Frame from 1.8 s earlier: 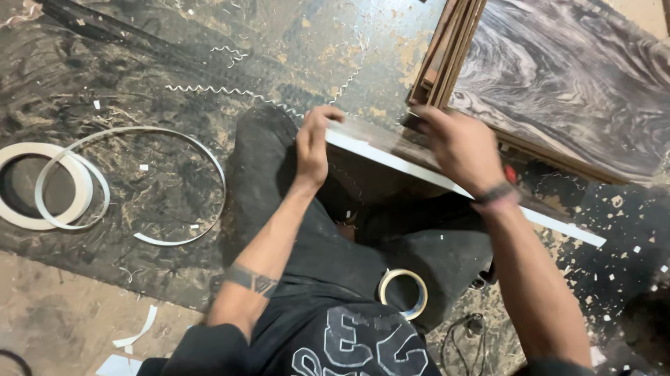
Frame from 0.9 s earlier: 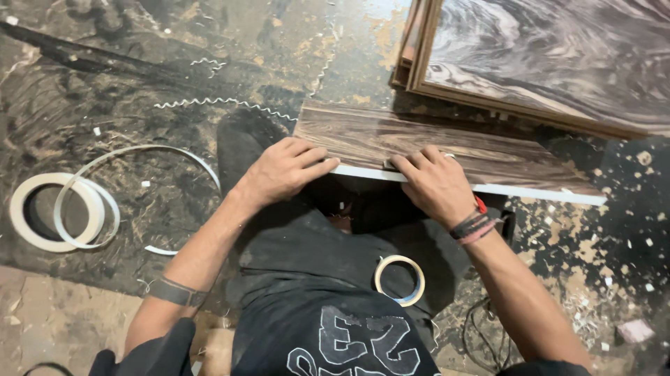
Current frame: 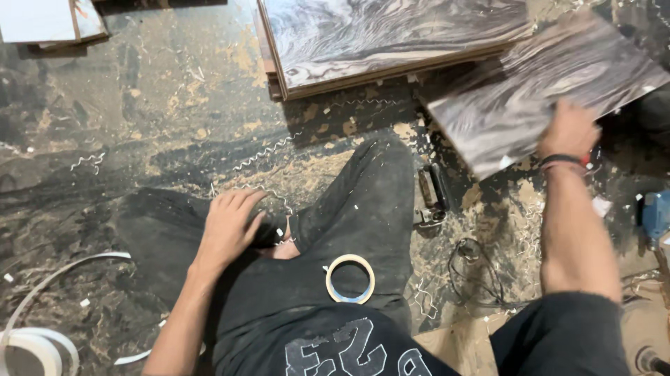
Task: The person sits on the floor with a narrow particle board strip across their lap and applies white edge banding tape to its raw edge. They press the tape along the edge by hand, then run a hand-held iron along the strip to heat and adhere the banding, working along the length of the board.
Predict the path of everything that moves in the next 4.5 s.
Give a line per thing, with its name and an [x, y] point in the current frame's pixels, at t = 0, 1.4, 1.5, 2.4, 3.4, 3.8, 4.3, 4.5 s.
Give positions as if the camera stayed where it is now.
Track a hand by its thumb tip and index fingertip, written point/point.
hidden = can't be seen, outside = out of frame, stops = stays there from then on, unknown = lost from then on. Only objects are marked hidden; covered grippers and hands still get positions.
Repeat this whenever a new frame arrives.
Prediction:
wood-grain board with white edge: [544, 96] [523, 94] stops
wood-grain particle board: [393, 31] [383, 30] [374, 34] [353, 109] [244, 50] [308, 88] [269, 130] [272, 129]
white edge banding strip: [68, 266] [115, 137] [213, 211] [195, 277] [224, 224] stops
left hand: [264, 214]/[264, 191] [140, 197]/[132, 184] [217, 225]/[217, 199] [277, 239]/[263, 221] [244, 139]/[183, 103] [242, 108]/[225, 92] [262, 130]/[249, 105] [256, 141]/[254, 124]
right hand: [556, 115]/[558, 108] [348, 134]/[332, 94] [373, 96]/[352, 58] [385, 115]/[363, 103] [386, 73]/[396, 54] [473, 68]/[490, 39] [345, 121]/[349, 83] [340, 129]/[338, 93]

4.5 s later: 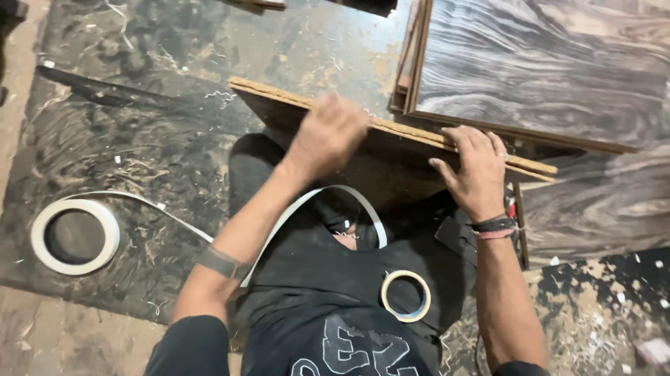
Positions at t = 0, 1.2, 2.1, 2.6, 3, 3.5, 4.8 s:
wood-grain particle board: [389, 138] [377, 162] [363, 162] [355, 163] [343, 161] [358, 135] [356, 139]
masking tape roll: [405, 296] [394, 296] [474, 246] [496, 218] [492, 208] [500, 183] [410, 202]
left hand: [356, 141]/[365, 127] [395, 179]/[399, 154] [481, 189]/[488, 183] [503, 193]/[497, 184] [489, 175]/[481, 168] [465, 162]/[495, 146] [495, 164]/[495, 151]
right hand: [431, 162]/[446, 131] [363, 316]/[391, 308] [490, 259]/[482, 239] [486, 217]/[483, 210] [485, 194]/[475, 203] [496, 166]/[480, 176] [419, 172]/[411, 182]

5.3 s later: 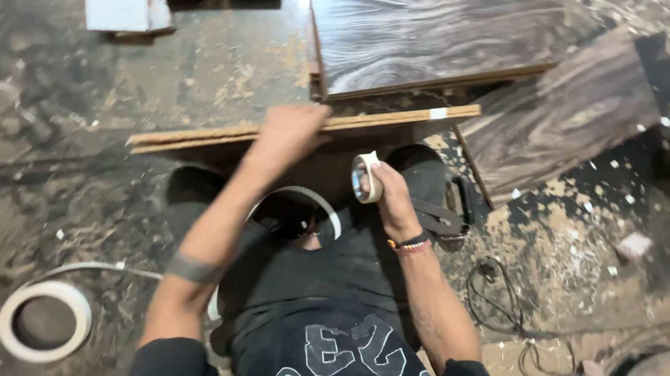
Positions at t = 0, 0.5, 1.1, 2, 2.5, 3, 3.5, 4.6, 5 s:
wood-grain particle board: [306, 134] [399, 133] [401, 134] [405, 136] [403, 134] [403, 134] [401, 134] [402, 138] [302, 142]
masking tape roll: [366, 178] [351, 174] [301, 181] [291, 176] [291, 173] [290, 179] [288, 193] [388, 264] [388, 264]
white edge banding strip: [288, 189] [288, 189] [288, 189] [288, 189] [288, 189] [288, 189] [288, 189] [259, 199] [242, 185]
left hand: [328, 140]/[318, 121] [365, 138]/[365, 115] [298, 158]/[296, 150] [299, 127]/[293, 121] [274, 153]/[294, 131] [303, 149]/[286, 141] [301, 153]/[284, 139] [334, 203]/[337, 202] [332, 156]/[325, 147]
right hand: [374, 165]/[360, 169] [350, 175]/[344, 165] [304, 184]/[297, 170] [297, 147]/[289, 164] [303, 153]/[293, 170] [303, 151]/[293, 171] [288, 191]/[291, 203] [440, 140]/[447, 122] [368, 143]/[359, 123]

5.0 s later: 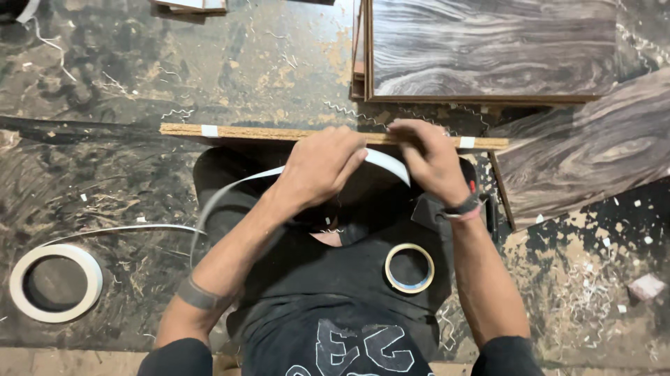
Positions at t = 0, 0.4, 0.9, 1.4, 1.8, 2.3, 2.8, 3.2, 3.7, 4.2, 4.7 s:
wood-grain particle board: [335, 138] [331, 140] [339, 152] [333, 152] [323, 151] [322, 149] [322, 148] [311, 148] [338, 152] [328, 152] [329, 150]
white edge banding strip: [272, 172] [278, 155] [318, 141] [322, 140] [314, 140] [317, 140] [313, 138] [302, 136] [257, 135] [261, 140] [233, 133]
clothes iron with black handle: [486, 218] [486, 218] [486, 218] [486, 218] [486, 218] [478, 213] [539, 162] [505, 147] [397, 134] [533, 154] [392, 136]
left hand: [367, 155]/[361, 146] [370, 166]/[366, 145] [229, 142]/[230, 126] [247, 143]/[251, 108] [453, 155]/[457, 149] [453, 153]/[452, 148] [459, 148]/[458, 145] [445, 151]/[443, 147] [346, 148]/[344, 141] [346, 153]/[345, 146] [321, 147]/[315, 140]
right hand: [401, 147]/[395, 127] [402, 163]/[403, 144] [484, 153]/[484, 138] [485, 157]/[487, 142] [486, 158]/[507, 126] [476, 196]/[476, 198] [575, 134]/[567, 140] [525, 109]/[538, 111] [400, 112]/[406, 96] [553, 125]/[560, 115] [397, 113]/[407, 103]

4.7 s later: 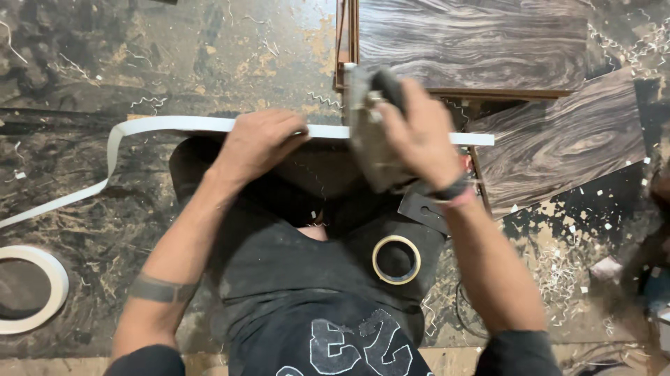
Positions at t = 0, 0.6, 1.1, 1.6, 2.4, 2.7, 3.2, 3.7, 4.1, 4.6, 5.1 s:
wood-grain particle board: [314, 142] [326, 141] [314, 141] [309, 139] [318, 142] [301, 135] [312, 143] stops
white edge banding strip: [209, 123] [176, 120] [157, 120] [130, 124] [131, 124] [117, 156] [38, 129] [85, 161] [96, 181] [98, 195] [177, 249]
clothes iron with black handle: [377, 127] [468, 130] [415, 124] [305, 131] [432, 129] [287, 115] [199, 103] [196, 104] [196, 102] [192, 107] [191, 113]
left hand: [304, 138]/[297, 131] [268, 134]/[260, 128] [277, 134]/[265, 130] [226, 133]/[225, 112] [232, 135]/[232, 117] [220, 124]/[212, 111] [166, 111]/[160, 95] [186, 96]/[187, 98] [181, 93]/[182, 93] [159, 99]/[146, 88] [292, 226]/[299, 213]
right hand: [382, 104]/[392, 94] [484, 110]/[491, 92] [431, 104]/[437, 87] [294, 104]/[303, 81] [446, 110]/[446, 105] [283, 84]/[291, 72] [182, 60]/[201, 52] [190, 59]/[203, 49] [194, 53]/[208, 45] [186, 56]/[200, 47] [174, 65]/[194, 57]

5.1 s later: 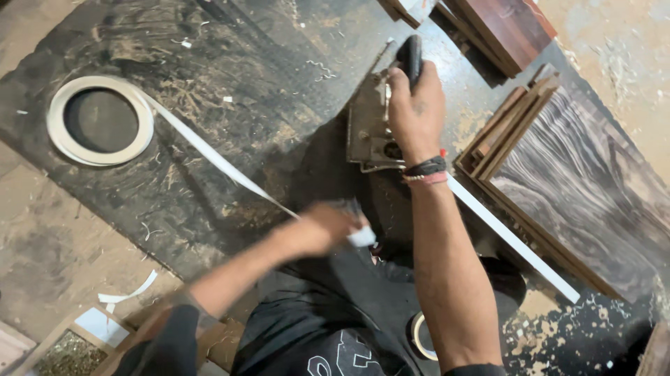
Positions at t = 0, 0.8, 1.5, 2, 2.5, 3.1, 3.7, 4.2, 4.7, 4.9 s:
wood-grain particle board: [466, 204] [466, 204] [466, 204] [466, 204] [448, 190] [440, 187] [449, 194] [453, 199] [434, 191] [438, 197]
white edge banding strip: [251, 186] [274, 178] [274, 181] [303, 219] stops
clothes iron with black handle: [379, 110] [363, 105] [359, 104] [435, 170] [439, 179] [461, 202] [521, 262] [371, 136] [510, 257] [560, 304]
left hand: [348, 236]/[360, 230] [349, 257]/[364, 256] [366, 258]/[373, 257] [323, 191]/[331, 189] [342, 109]/[346, 102] [326, 106]/[331, 97] [332, 107]/[340, 97] [328, 104]/[331, 95] [314, 100]/[314, 91] [313, 98]/[311, 90]
right hand: [396, 70]/[406, 73] [379, 71]/[388, 72] [370, 72]/[380, 66] [452, 152]/[457, 144] [460, 162]/[471, 145] [476, 193]/[490, 167] [549, 256]/[554, 247] [381, 103]/[396, 102] [533, 241]/[549, 223] [586, 308]/[594, 298]

